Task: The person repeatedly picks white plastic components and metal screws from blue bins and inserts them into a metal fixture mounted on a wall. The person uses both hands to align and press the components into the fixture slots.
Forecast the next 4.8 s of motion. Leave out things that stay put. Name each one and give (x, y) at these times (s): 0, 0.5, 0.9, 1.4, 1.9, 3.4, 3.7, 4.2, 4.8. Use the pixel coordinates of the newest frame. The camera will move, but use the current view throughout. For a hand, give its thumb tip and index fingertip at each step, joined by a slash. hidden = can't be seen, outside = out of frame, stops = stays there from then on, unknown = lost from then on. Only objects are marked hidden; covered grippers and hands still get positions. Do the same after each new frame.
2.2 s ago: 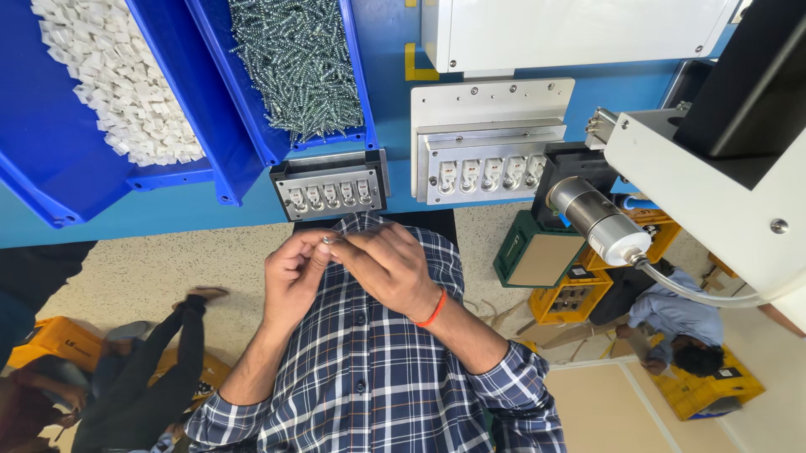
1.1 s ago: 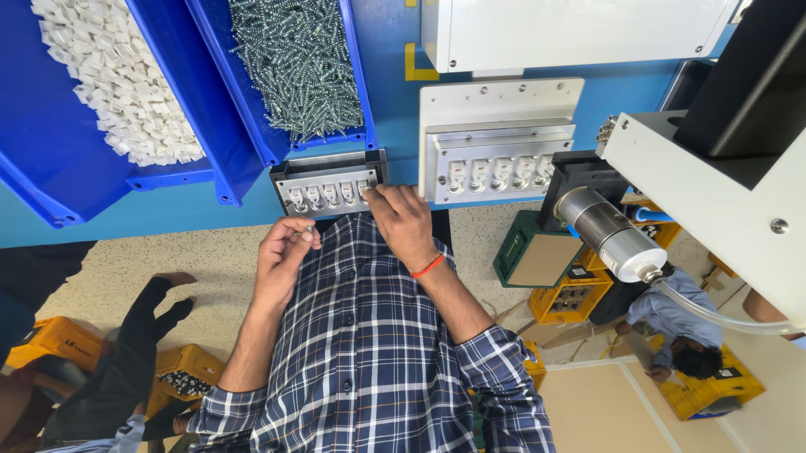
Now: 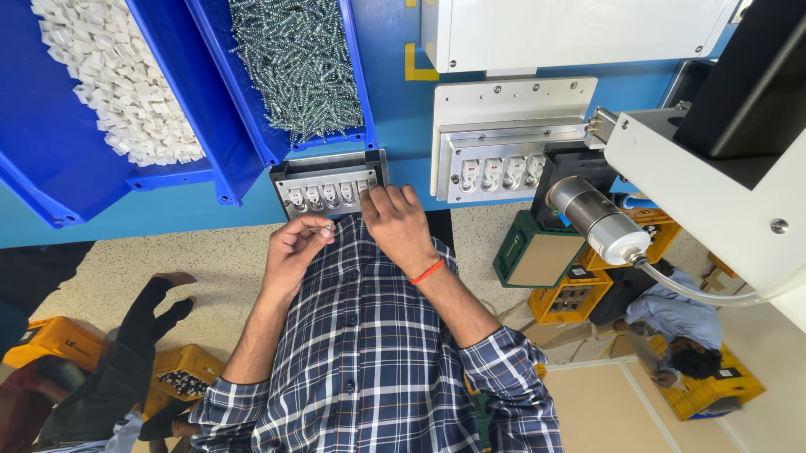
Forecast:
small bunch of metal screws: (324, 230) (324, 230) (333, 233) (330, 225) (311, 225) (295, 223) hidden hidden hidden
left hand: (327, 234)/(329, 224) (324, 234)/(327, 224) (333, 239)/(336, 227) (322, 224)/(331, 221) (313, 226)/(319, 219) (294, 227)/(302, 201) (259, 223)/(264, 215) stops
right hand: (370, 206)/(369, 195) (374, 207)/(368, 193) (348, 234)/(339, 227) (341, 236)/(345, 228) (350, 203)/(349, 193) (311, 234)/(314, 227) (320, 213)/(321, 208) (314, 148)/(309, 134) (307, 155)/(293, 131)

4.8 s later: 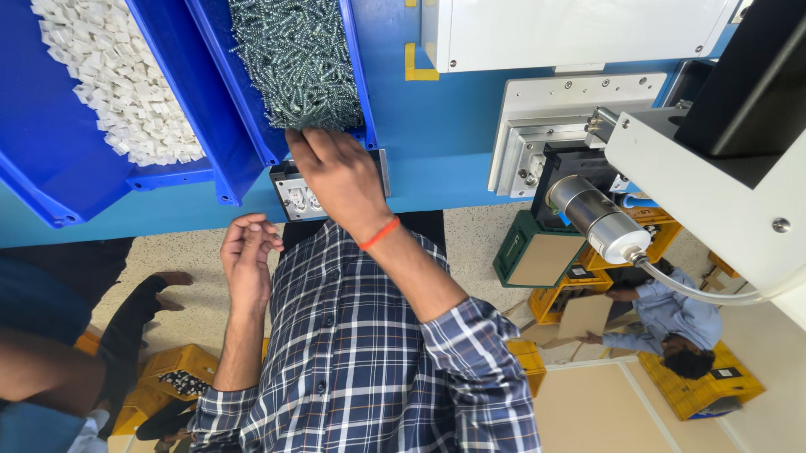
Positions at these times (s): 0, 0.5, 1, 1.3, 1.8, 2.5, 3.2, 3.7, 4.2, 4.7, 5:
handful of white plastic pieces: hidden hidden hidden hidden (114, 100) (165, 230) (146, 213) (120, 166) (208, 246) (316, 245) (313, 242)
left hand: (256, 226)/(263, 219) (252, 226)/(255, 220) (163, 164)/(146, 156) (189, 90)/(155, 67) (67, 81)/(92, 73) (143, 204)/(170, 222) (95, 187)/(148, 195) (90, 123)/(96, 108) (185, 231)/(208, 237) (312, 224)/(328, 230) (314, 222)/(335, 215)
right hand: (307, 156)/(293, 132) (314, 224)/(303, 211) (294, 214)/(298, 213) (295, 238)/(316, 224) (328, 251)/(347, 241) (257, 281)/(261, 254) (317, 234)/(308, 225) (366, 202)/(363, 191) (361, 193)/(362, 186) (329, 245)/(332, 214) (345, 214)/(344, 204)

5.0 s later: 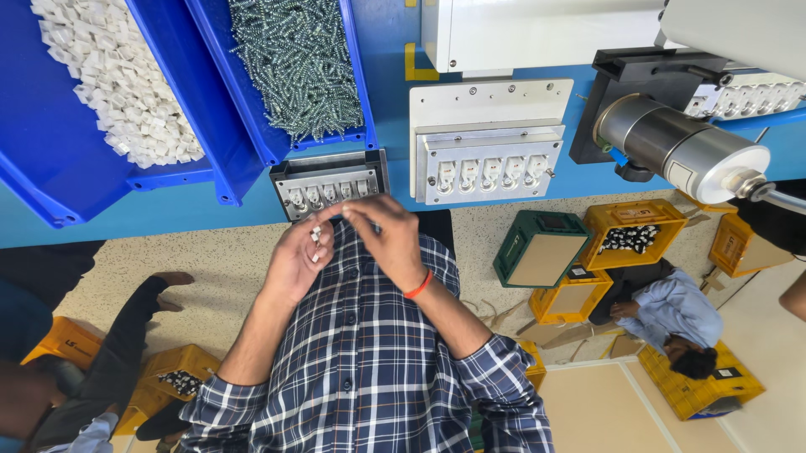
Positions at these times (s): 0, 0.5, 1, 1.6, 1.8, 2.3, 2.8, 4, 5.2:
handful of white plastic pieces: (315, 242) (297, 246) (300, 234) (298, 229) (288, 231) (285, 230) (296, 243) hidden hidden
left hand: (316, 222)/(336, 215) (292, 230)/(299, 224) (292, 228)/(313, 231) (295, 228)/(309, 215) (279, 225)/(294, 221) (273, 225)/(294, 231) (293, 237)/(300, 220) (271, 231)/(286, 222) (283, 213)/(273, 197)
right hand: (346, 214)/(346, 204) (345, 195)/(345, 187) (323, 213)/(326, 193) (337, 203)/(338, 192) (331, 201)/(329, 191) (330, 192)/(329, 196) (320, 203)/(317, 194) (293, 239)/(285, 232) (303, 202)/(308, 193)

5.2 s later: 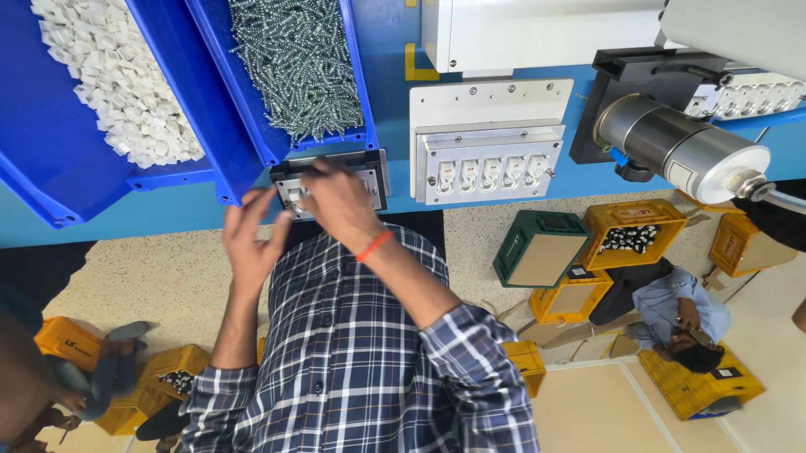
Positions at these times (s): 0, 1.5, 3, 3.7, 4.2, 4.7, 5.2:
metal five-slot fixture plate: (297, 196) (297, 196) hidden (601, 193) (493, 183) (505, 182) (505, 182)
metal five-slot fixture plate: (491, 172) (491, 172) (530, 189) (346, 197) stops
left hand: (283, 212)/(273, 196) (213, 216)/(188, 211) (489, 190)/(508, 156) (338, 221)/(334, 173) (396, 233)/(406, 226) (408, 241)/(401, 211) (364, 177)/(351, 149)
right hand: (304, 201)/(309, 192) (193, 248)/(168, 239) (649, 185)/(675, 159) (596, 215)/(636, 167) (484, 211)/(487, 147) (652, 123)/(702, 95) (706, 63)/(743, 45)

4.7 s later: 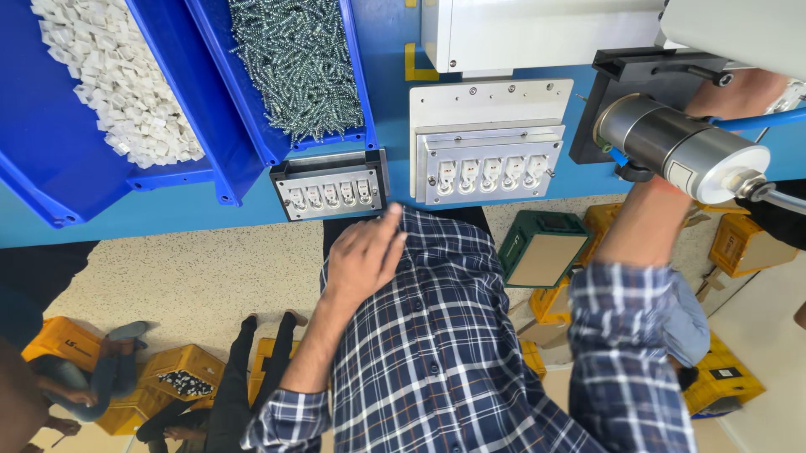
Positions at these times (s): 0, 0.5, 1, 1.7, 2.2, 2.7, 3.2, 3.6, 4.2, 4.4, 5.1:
small bunch of metal screws: hidden hidden hidden (285, 107) (319, 210) (330, 271) (299, 238) (282, 236) (308, 238) (311, 235) (281, 232)
left hand: (401, 237)/(394, 206) (356, 172)/(342, 143) (313, 74)/(313, 58) (257, 97)/(269, 69) (324, 216)/(329, 176) (340, 270)/(334, 228) (303, 239)/(306, 222) (283, 237)/(282, 231) (299, 235)/(299, 225) (303, 237)/(305, 225) (283, 233)/(286, 225)
right hand: (643, 117)/(691, 89) (696, 58)/(732, 40) (579, 182)/(583, 172) (527, 239)/(526, 227) (382, 278)/(388, 260) (338, 274)/(339, 259) (359, 237)/(358, 227) (367, 203)/(366, 195) (322, 253)/(325, 243) (324, 251)/(324, 241) (352, 206)/(351, 197)

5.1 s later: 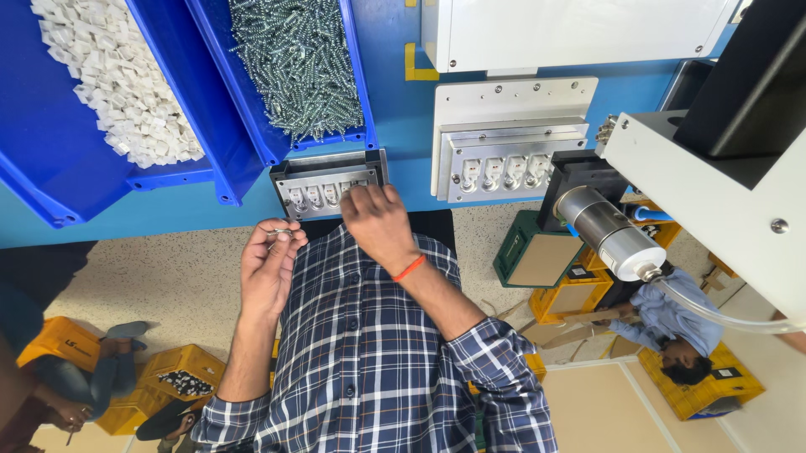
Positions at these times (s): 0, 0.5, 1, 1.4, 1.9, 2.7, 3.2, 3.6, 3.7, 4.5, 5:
small bunch of metal screws: (282, 233) (311, 248) (280, 234) (294, 236) hidden hidden hidden hidden hidden hidden hidden
handful of white plastic pieces: hidden hidden hidden hidden hidden hidden hidden hidden hidden (129, 147) (282, 282)
left hand: (285, 234)/(288, 226) (316, 247)/(322, 236) (291, 229)/(296, 219) (308, 237)/(310, 228) (280, 229)/(291, 215) (266, 234)/(261, 215) (288, 219)/(261, 200) (192, 111)/(172, 83) (171, 106)/(166, 84) (106, 126)/(142, 150) (274, 268)/(286, 284)
right hand: (354, 206)/(353, 197) (326, 251)/(320, 244) (342, 213)/(337, 204) (325, 230)/(315, 221) (327, 213)/(324, 205) (311, 225)/(301, 215) (306, 218)/(299, 206) (344, 244)/(357, 238) (346, 245)/(360, 238) (330, 262)/(337, 240) (304, 296)/(293, 288)

